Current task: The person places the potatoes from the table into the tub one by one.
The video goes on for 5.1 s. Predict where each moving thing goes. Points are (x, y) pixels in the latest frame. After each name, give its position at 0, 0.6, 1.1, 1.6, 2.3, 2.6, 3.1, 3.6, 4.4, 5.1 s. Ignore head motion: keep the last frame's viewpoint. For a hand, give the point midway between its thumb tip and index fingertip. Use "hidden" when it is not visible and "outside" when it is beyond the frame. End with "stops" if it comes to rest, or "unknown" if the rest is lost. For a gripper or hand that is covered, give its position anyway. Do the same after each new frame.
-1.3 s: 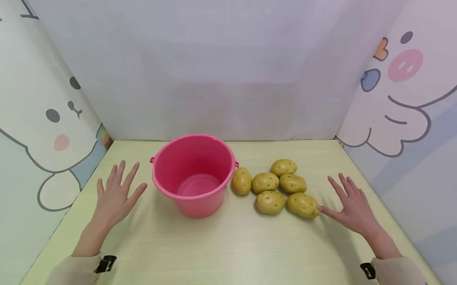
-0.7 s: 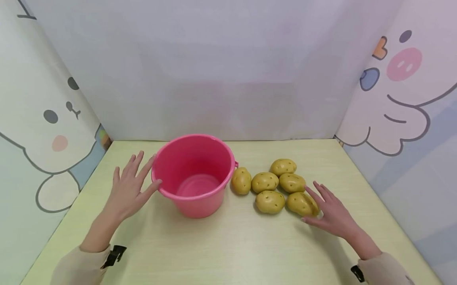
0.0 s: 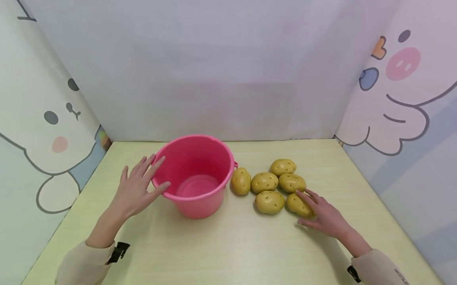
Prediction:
yellow potato: (301, 205) (301, 204) (301, 205) (305, 201) (314, 187) (317, 179) (320, 166) (313, 149) (281, 134) (248, 135)
right hand: (300, 209) (300, 208) (300, 209) (305, 204) (313, 190) (317, 183) (320, 170) (312, 152) (279, 135) (243, 136)

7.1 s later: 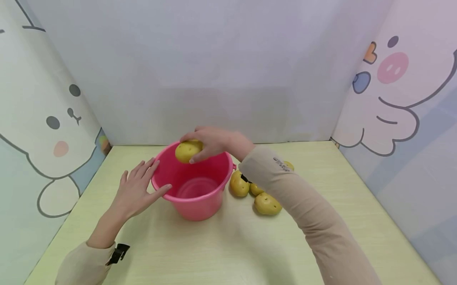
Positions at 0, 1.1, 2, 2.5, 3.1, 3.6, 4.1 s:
yellow potato: (190, 151) (204, 195) stops
right hand: (185, 154) (224, 138) (273, 144) (284, 160) (292, 180) (291, 190) (288, 191)

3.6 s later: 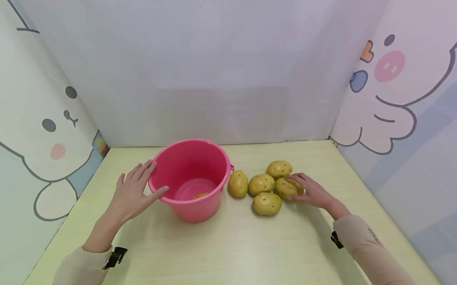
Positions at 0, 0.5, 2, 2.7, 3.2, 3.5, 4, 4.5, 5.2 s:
yellow potato: (288, 188) (288, 188) (295, 180) (300, 169) (299, 161) (299, 157) (293, 148) (278, 140) (254, 134)
right hand: (289, 190) (286, 191) (293, 183) (299, 172) (298, 165) (297, 161) (292, 151) (275, 143) (249, 136)

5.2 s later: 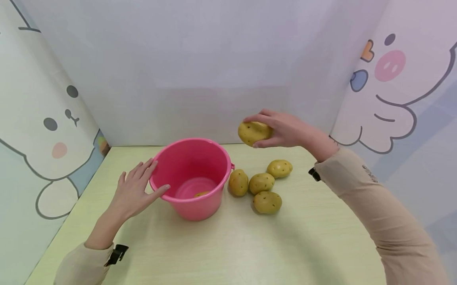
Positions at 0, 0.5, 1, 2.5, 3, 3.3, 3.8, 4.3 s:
yellow potato: (255, 133) (233, 132) (212, 136) (194, 161) (199, 167) (203, 182) stops
right hand: (250, 135) (226, 134) (206, 138) (184, 165) (189, 169) (192, 163) (214, 147) (243, 141)

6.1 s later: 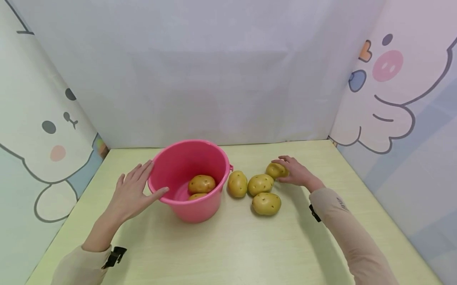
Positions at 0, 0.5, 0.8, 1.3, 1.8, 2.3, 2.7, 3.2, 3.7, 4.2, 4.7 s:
yellow potato: (277, 170) (277, 170) (277, 170) (277, 170) (277, 170) (280, 165) (283, 163) (284, 157) (282, 151) (275, 148) (265, 143)
right hand: (276, 172) (275, 172) (275, 172) (275, 172) (275, 172) (279, 168) (281, 165) (283, 160) (280, 155) (272, 152) (262, 147)

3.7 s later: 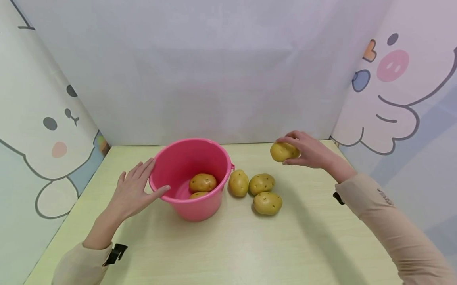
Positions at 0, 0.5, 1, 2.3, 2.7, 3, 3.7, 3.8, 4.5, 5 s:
yellow potato: (284, 151) (277, 148) (268, 143) (219, 140) (207, 144) (200, 150) (193, 160) (193, 161) (205, 184) (205, 184)
right hand: (282, 155) (274, 152) (265, 146) (213, 143) (201, 147) (193, 153) (186, 164) (187, 165) (203, 155) (226, 146)

